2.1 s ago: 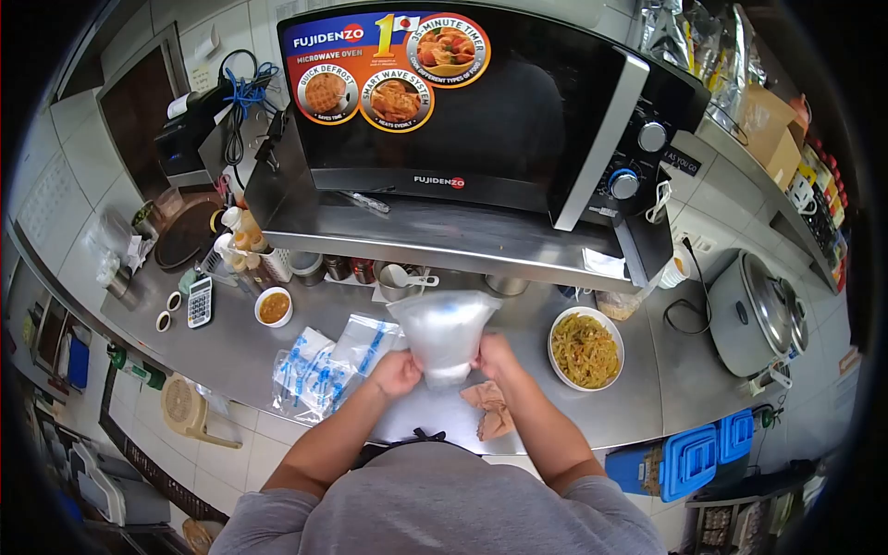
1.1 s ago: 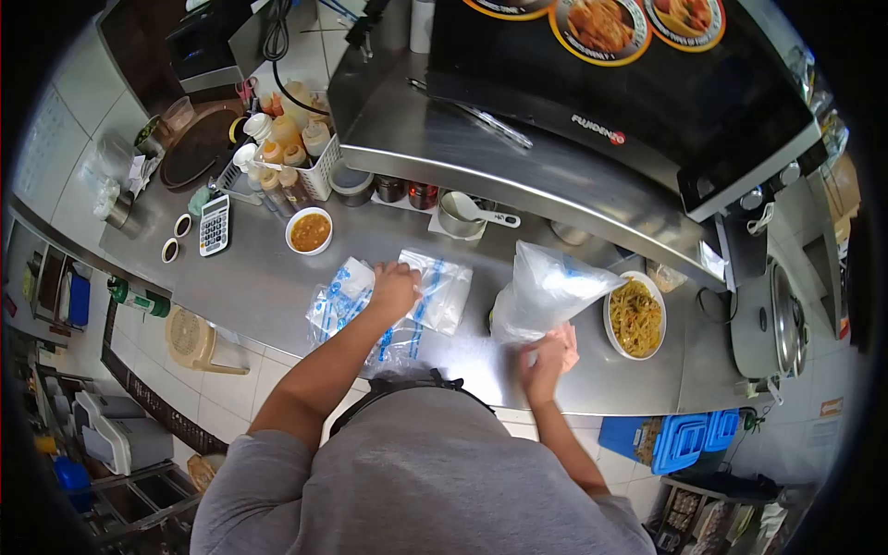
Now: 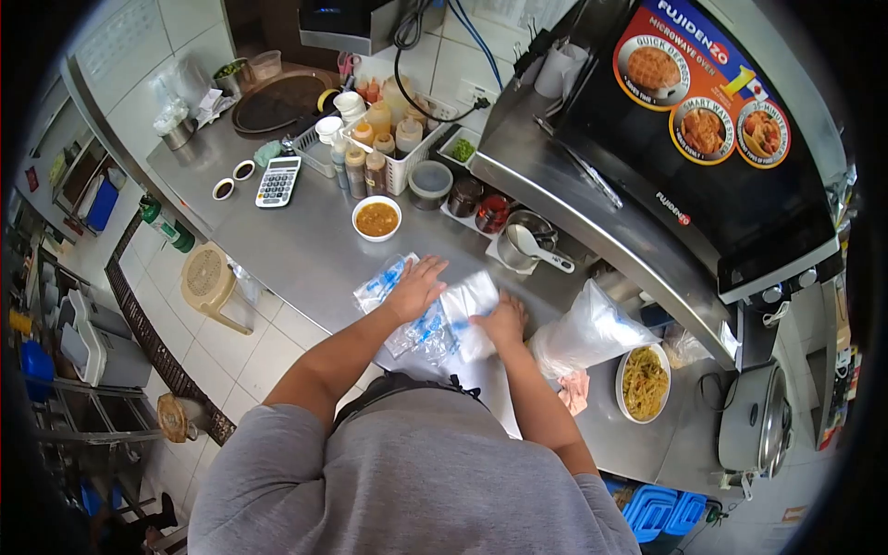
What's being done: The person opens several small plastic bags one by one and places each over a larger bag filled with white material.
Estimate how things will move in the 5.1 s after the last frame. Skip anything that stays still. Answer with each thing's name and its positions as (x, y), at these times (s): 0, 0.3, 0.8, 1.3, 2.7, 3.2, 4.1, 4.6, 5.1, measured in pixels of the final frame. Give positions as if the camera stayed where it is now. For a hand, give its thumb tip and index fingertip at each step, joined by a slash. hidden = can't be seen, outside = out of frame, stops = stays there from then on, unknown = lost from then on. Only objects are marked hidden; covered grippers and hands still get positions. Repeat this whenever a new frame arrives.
folded stack of clear bags with blue stripe: (472, 314) (488, 308) (434, 322) (453, 307) stops
small clear plastic bag: hidden hidden hidden (441, 310) (586, 419) (573, 425) (578, 329) (592, 338) hidden
small clear plastic bag: hidden hidden hidden hidden hidden hidden hidden (527, 401) (578, 423)
left hand: (440, 287)/(441, 262) (393, 296)/(385, 273) (411, 310)/(410, 276) (430, 319)/(427, 308) (593, 389)/(600, 373) (584, 385)/(588, 381) (548, 324)/(551, 313) (533, 358)/(542, 328) (578, 391)/(593, 384)
right hand: (477, 309)/(505, 291) (494, 310)/(504, 296) (451, 298)/(474, 277) (445, 326)/(458, 317) (613, 410)/(613, 406) (620, 405)/(608, 405) (609, 345)/(610, 335) (580, 370)/(608, 353) (586, 430)/(627, 369)

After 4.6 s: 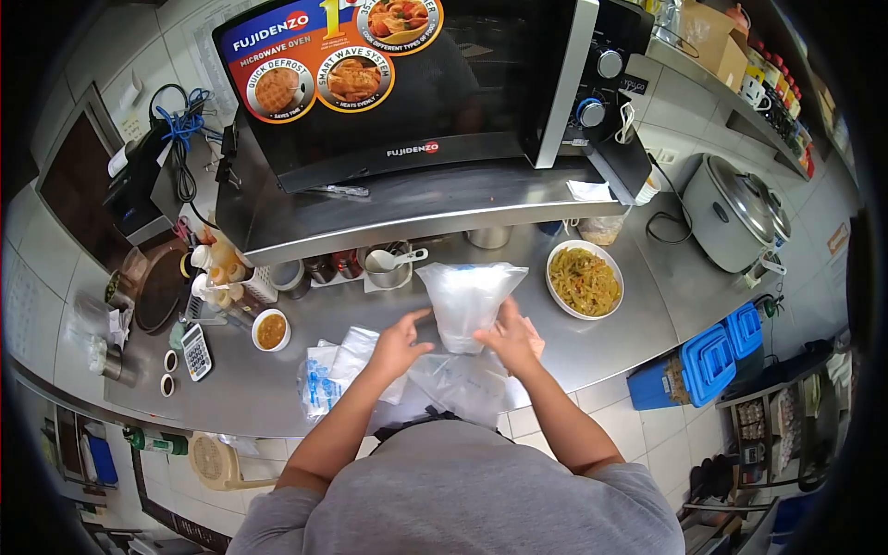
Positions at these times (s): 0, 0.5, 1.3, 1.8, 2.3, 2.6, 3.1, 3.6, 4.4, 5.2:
crumpled pink cloth: (531, 340) (531, 340) (531, 340) (531, 340) (531, 340) (531, 340) (531, 340) (514, 335) (510, 345) (510, 345)
small clear plastic bag: (459, 386) (455, 389) (452, 388) (471, 404) (461, 317) (464, 288) (462, 310) (461, 300) hidden hidden
small clear plastic bag: hidden hidden hidden hidden hidden hidden hidden hidden (338, 366) (417, 381)
left hand: (434, 349)/(424, 321) (418, 367)/(415, 355) (457, 380)/(445, 369) (452, 366)/(445, 378) (433, 284)/(447, 274) (440, 302)/(447, 298) (453, 335)/(450, 316) (467, 333)/(455, 308) (332, 377)/(321, 355) (414, 366)/(406, 358)
right hand: (476, 331)/(498, 295) (448, 395)/(440, 319) (473, 374)/(475, 366) (498, 368)/(495, 371) (513, 259)/(502, 258) (490, 293)/(483, 300) (477, 305)/(474, 310) (481, 335)/(486, 321) (364, 380)/(360, 366) (457, 368)/(462, 359)

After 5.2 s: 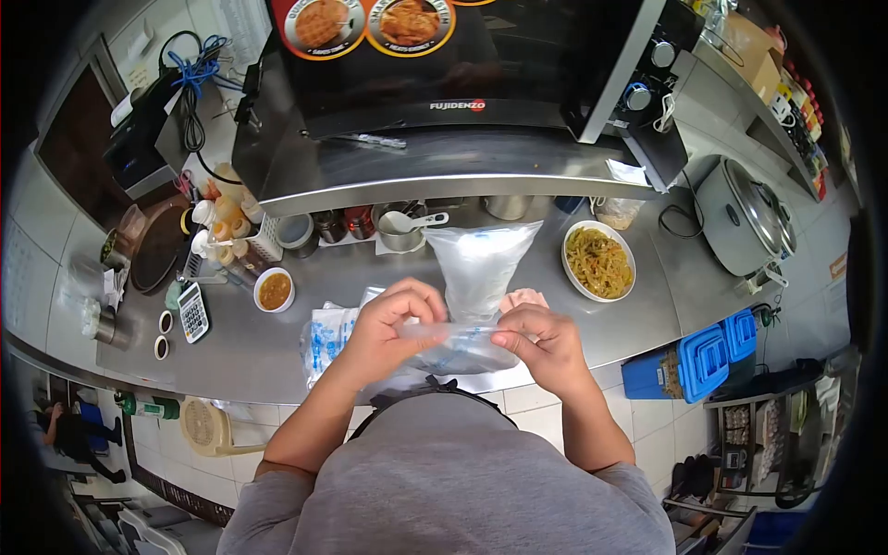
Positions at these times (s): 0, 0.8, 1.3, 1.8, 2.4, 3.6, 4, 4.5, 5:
small clear plastic bag: (451, 351) (478, 359) (498, 359) (481, 325) (474, 260) (486, 259) hidden hidden hidden
small clear plastic bag: hidden hidden hidden hidden (437, 359) (452, 359) (476, 369) (499, 361) (498, 356)
left hand: (447, 335)/(439, 325) (484, 332)/(473, 336) (478, 334)/(478, 342) (454, 267)/(468, 263) (452, 271)/(453, 271) (454, 310)/(449, 307) (493, 363)/(483, 347) (496, 346)/(494, 329) (490, 358)/(477, 356)
right hand: (492, 339)/(498, 329) (521, 321)/(520, 316) (541, 311)/(525, 316) (553, 238)/(543, 237) (485, 259)/(489, 261) (471, 356)/(482, 334) (504, 345)/(505, 339) (511, 333)/(510, 335) (519, 325)/(522, 318)

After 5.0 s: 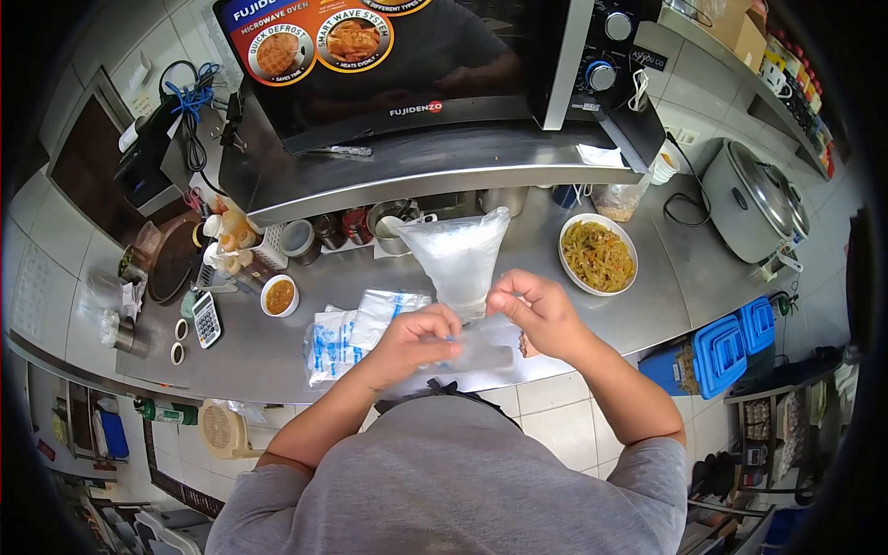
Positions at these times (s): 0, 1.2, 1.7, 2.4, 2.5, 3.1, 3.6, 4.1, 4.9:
large white cone-shaped plastic bag bundle: (458, 258) (458, 258) (458, 258) (458, 258) (458, 258) (466, 261) (466, 265) (469, 260) (480, 284)
small clear plastic bag: (472, 350) (436, 350) (467, 329) (467, 258) (464, 252) (464, 261) (465, 264) (468, 258) (479, 282)
left hand: (460, 350)/(447, 349) (397, 292)/(405, 294) (413, 274)/(424, 285) (443, 264)/(449, 265) (447, 261)/(453, 265) (484, 298)/(466, 269) (479, 306)/(446, 286) (461, 324)/(444, 305) (466, 299)/(450, 260)
right hand: (483, 317)/(489, 309) (488, 317)/(477, 325) (525, 278)/(507, 284) (490, 256)/(485, 263) (485, 256)/(480, 263) (502, 272)/(495, 264) (494, 292)/(500, 280) (514, 256)/(507, 255) (504, 288)/(509, 236)

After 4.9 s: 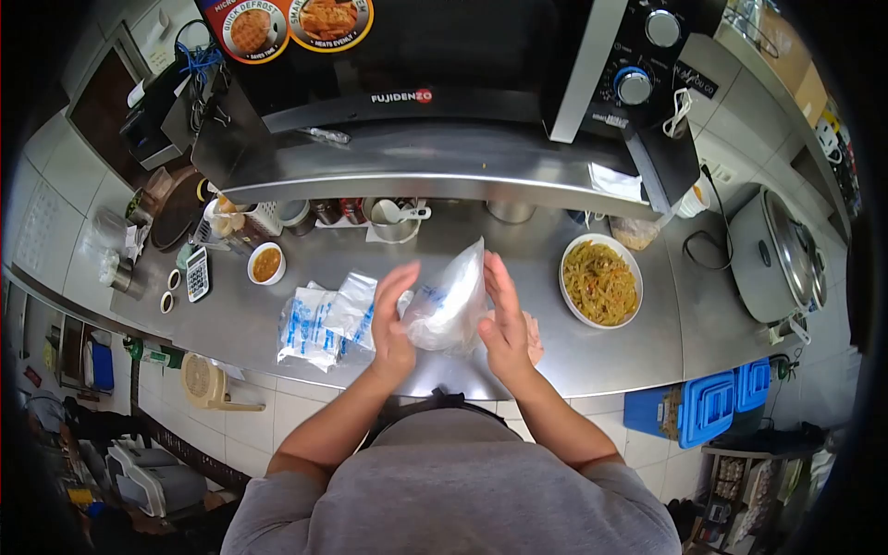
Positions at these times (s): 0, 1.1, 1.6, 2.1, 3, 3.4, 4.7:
crumpled pink cloth: (530, 337) (510, 334) (512, 352) stops
small clear plastic bag: hidden hidden hidden (282, 313) (207, 406) (312, 433) (461, 280)
left hand: (421, 320)/(418, 270) (339, 330)/(337, 310) (282, 340)/(281, 327) (281, 342)/(272, 305) (316, 394)/(314, 395) (359, 372)/(377, 408) (424, 294)/(428, 300)
right hand: (467, 315)/(491, 255) (501, 353)/(510, 342) (367, 352)/(370, 334) (337, 333)/(334, 319) (317, 391)/(336, 378) (457, 407)/(449, 402) (482, 278)/(481, 279)

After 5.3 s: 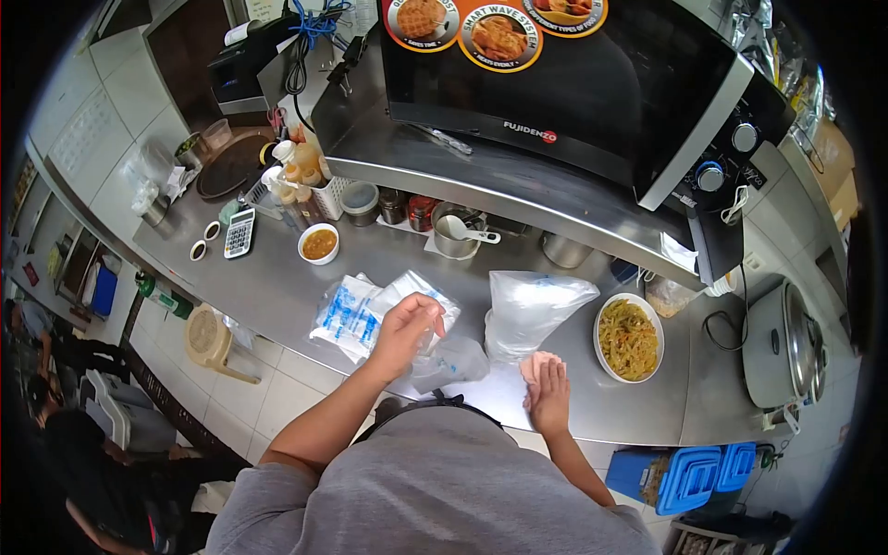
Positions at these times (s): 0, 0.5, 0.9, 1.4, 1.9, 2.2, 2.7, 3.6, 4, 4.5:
folded stack of clear bags with blue stripe: (416, 300) (416, 300) (416, 300) (416, 300) (416, 300) (416, 300) (416, 300) (435, 333) (450, 326) (450, 326)
small clear plastic bag: (447, 359) (380, 405) (392, 413) (421, 387) (539, 408) (589, 344) (532, 308) (536, 309) hidden hidden
small clear plastic bag: hidden hidden hidden hidden hidden hidden hidden (430, 334) (429, 335) (479, 378)
left hand: (435, 305)/(440, 309) (378, 379)/(422, 336) (378, 402)/(405, 361) (405, 371)/(396, 365) (489, 323)/(486, 352) (504, 274)/(515, 275) (498, 306)/(500, 311) (408, 336)/(405, 323) (410, 344)/(406, 335) (472, 361)/(469, 353)
right hand: (535, 382)/(545, 363) (420, 394)/(482, 327) (415, 406)/(444, 391) (462, 385)/(465, 373) (569, 382)/(564, 383) (593, 306)/(588, 293) (543, 322)/(540, 326) (440, 336)/(442, 325) (434, 360)/(442, 353) (503, 372)/(504, 371)

